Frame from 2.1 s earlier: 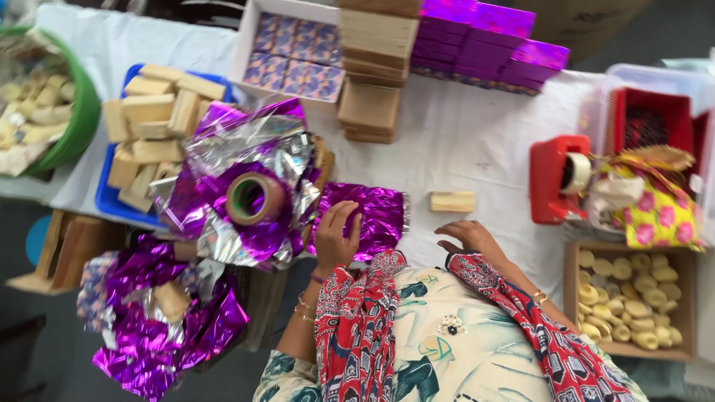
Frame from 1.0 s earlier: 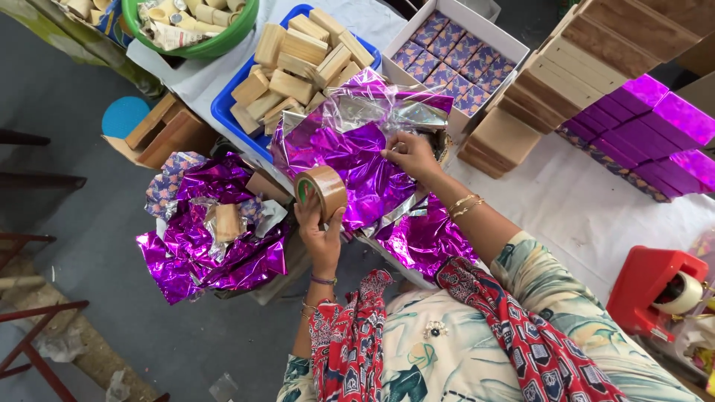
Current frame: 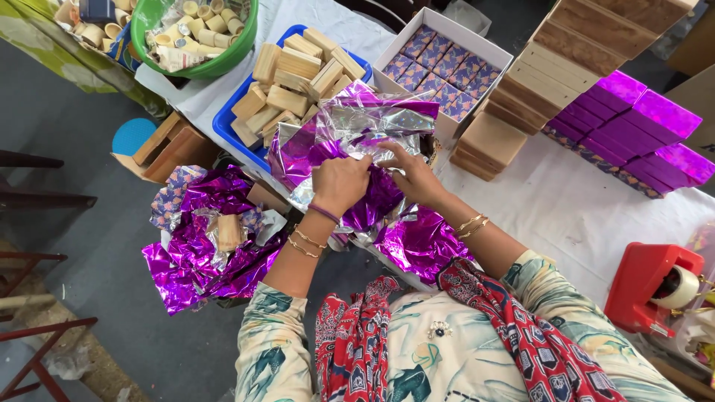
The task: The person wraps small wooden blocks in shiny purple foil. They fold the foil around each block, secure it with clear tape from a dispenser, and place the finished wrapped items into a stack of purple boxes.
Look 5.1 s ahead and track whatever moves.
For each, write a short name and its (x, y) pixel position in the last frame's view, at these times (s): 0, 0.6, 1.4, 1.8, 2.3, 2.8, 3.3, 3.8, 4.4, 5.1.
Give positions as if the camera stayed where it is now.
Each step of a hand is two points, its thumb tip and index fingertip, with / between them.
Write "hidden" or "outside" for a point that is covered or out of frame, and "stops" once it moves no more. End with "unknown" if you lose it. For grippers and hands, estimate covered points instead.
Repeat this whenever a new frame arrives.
brown packing tape roll: (331, 184) (307, 176) (260, 199) (375, 203) (346, 174) (347, 183) stops
purple and silver foil sheet: (371, 184) (359, 193) (303, 236) (423, 218) (533, 223) (545, 240) (499, 214) (505, 228) (532, 241) (536, 245)
small wooden block: (542, 266) (542, 266) (542, 266) (542, 266) (542, 266) (542, 266) (542, 266) (585, 289) (530, 244) (531, 253)
left hand: (367, 171)/(367, 158) (342, 179)/(339, 175) (273, 210)/(291, 190) (403, 210)/(416, 184) (404, 172)/(395, 161) (507, 232)/(506, 232) (467, 212)/(467, 212) (474, 230)/(471, 232) (480, 291)/(470, 279) (477, 282)/(495, 263)
right hand: (397, 176)/(382, 141) (386, 179)/(372, 164) (396, 184)/(390, 149) (435, 217)/(429, 201) (566, 223)/(562, 219) (602, 266)/(604, 257) (569, 266)/(575, 260) (547, 299)/(576, 291) (515, 256)/(540, 240) (538, 262)/(565, 253)

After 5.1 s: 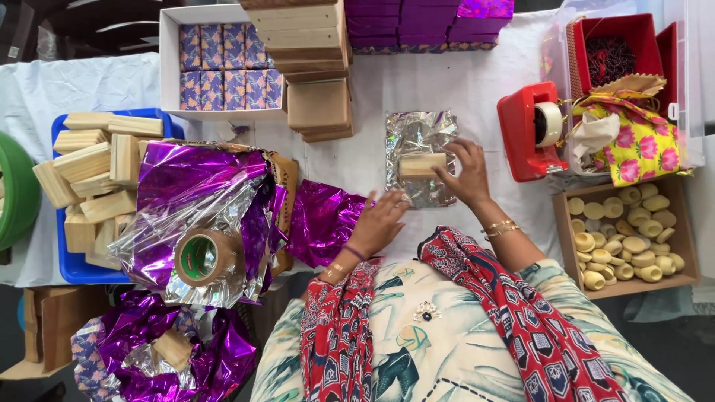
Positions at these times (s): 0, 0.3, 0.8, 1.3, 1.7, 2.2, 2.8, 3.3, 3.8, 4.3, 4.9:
left hand: (403, 223)/(404, 198) (416, 209)/(421, 199) (415, 168)/(413, 165) (404, 197)/(417, 174) (404, 171)/(405, 168) (409, 170)/(405, 166) (388, 175)/(383, 173) (395, 173)/(389, 171) (419, 176)/(415, 155) (416, 170)/(411, 160) (390, 161)/(381, 154)
right hand: (433, 169)/(446, 144) (452, 179)/(455, 154) (439, 188)/(441, 153) (450, 175)/(453, 171) (437, 188)/(448, 151) (441, 191)/(454, 148) (432, 170)/(430, 154) (438, 167)/(433, 156) (450, 163)/(445, 155) (473, 152)/(473, 146) (423, 186)/(421, 171)

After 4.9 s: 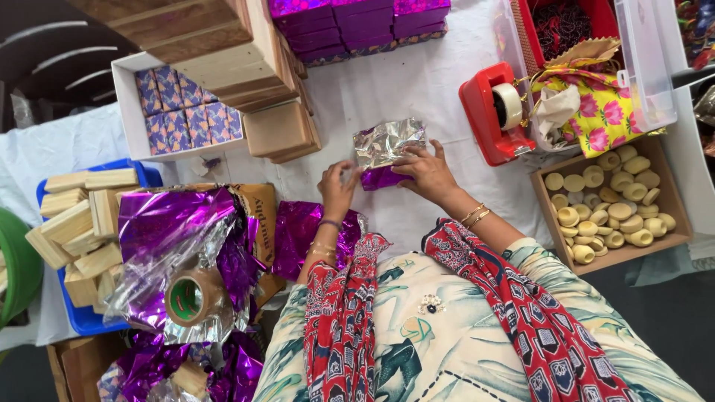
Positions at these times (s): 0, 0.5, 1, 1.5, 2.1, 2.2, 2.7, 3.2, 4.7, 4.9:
purple and silver foil sheet: (389, 153) (388, 155) (389, 153) (388, 156) (393, 158) (393, 158) (399, 166) (404, 165) (394, 170) (392, 173)
left hand: (362, 167)/(353, 161) (367, 197)/(366, 180) (391, 174)/(384, 158) (386, 166)/(386, 164) (382, 144)/(374, 126) (379, 146)/(377, 139) (376, 174)/(392, 147) (383, 185)/(388, 175) (383, 183)/(389, 174) (359, 177)/(361, 156)
right hand: (400, 186)/(394, 172) (399, 186)/(393, 171) (401, 187)/(392, 161) (400, 191)/(391, 152) (402, 190)/(394, 161) (401, 190)/(395, 161) (398, 186)/(418, 118) (425, 160)/(420, 154) (409, 193)/(396, 160) (406, 181)/(396, 169)

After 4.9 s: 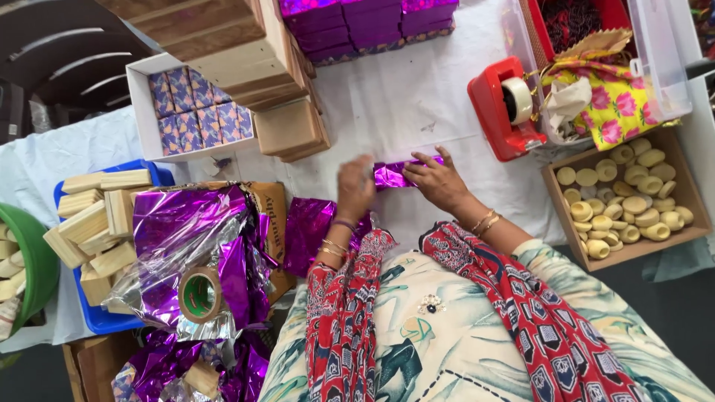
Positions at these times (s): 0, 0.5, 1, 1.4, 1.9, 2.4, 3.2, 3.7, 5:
purple and silver foil sheet: (400, 174) (401, 175) (404, 166) (403, 160) (402, 155) (407, 153) (397, 156) (420, 151) (391, 162)
left hand: (368, 179)/(370, 157) (371, 170)/(375, 165) (394, 176)/(396, 166) (391, 165)/(394, 161) (394, 169)/(402, 152) (398, 174)/(399, 140) (362, 162)/(362, 148) (406, 164)/(410, 144) (398, 175)/(386, 147)
right hand: (415, 182)/(405, 170) (414, 182)/(407, 172) (416, 173)/(407, 164) (415, 162)/(411, 161) (412, 160)/(412, 154) (412, 162)/(407, 139) (412, 163)/(408, 145) (425, 162)/(428, 128) (405, 174)/(405, 151)

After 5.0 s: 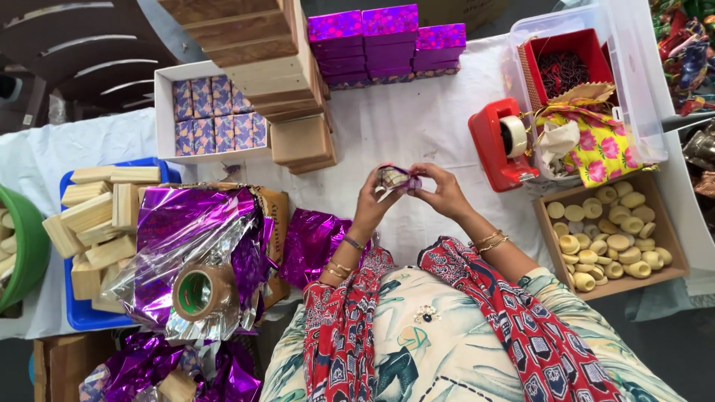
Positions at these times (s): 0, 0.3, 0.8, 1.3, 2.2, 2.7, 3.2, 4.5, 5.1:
purple and silver foil sheet: (397, 180) (401, 186) (413, 188) stops
left hand: (402, 192)/(393, 165) (399, 181)/(401, 175) (409, 181)/(413, 176) (411, 186)/(397, 166) (411, 189)/(409, 182) (409, 189)/(414, 183) (408, 188)/(414, 173) (405, 191)/(413, 177) (409, 199)/(409, 194)
right hand: (409, 192)/(411, 170) (411, 199)/(413, 178) (419, 186)/(421, 175) (421, 183)/(421, 177) (422, 190)/(436, 180) (425, 197)/(423, 192) (425, 191)/(424, 185) (422, 190)/(419, 185) (421, 203)/(420, 190)

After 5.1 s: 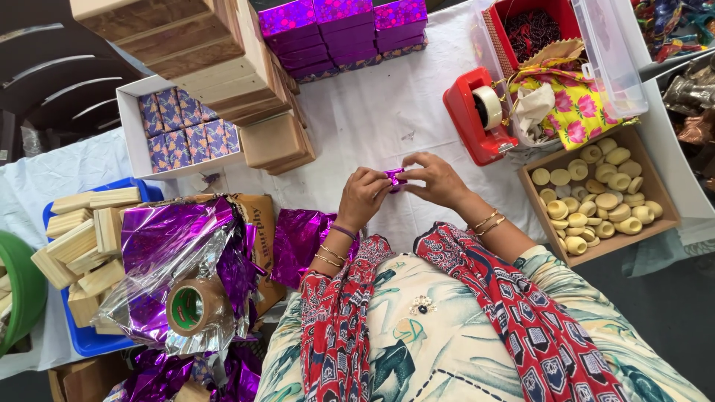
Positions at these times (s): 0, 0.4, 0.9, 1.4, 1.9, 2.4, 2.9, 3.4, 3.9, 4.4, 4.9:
piece of clear tape: hidden hidden hidden hidden (502, 126) (514, 143) (522, 146) (498, 166) (417, 186) (402, 180) (402, 180)
right hand: (402, 191)/(399, 177) (407, 180)/(400, 174) (412, 182)/(409, 179) (505, 129)/(513, 122) (509, 133)/(512, 132) (516, 145)/(538, 131) (514, 148)/(535, 142) (501, 167)/(507, 156) (414, 190)/(415, 185) (401, 179)/(422, 167) (404, 180)/(423, 172)

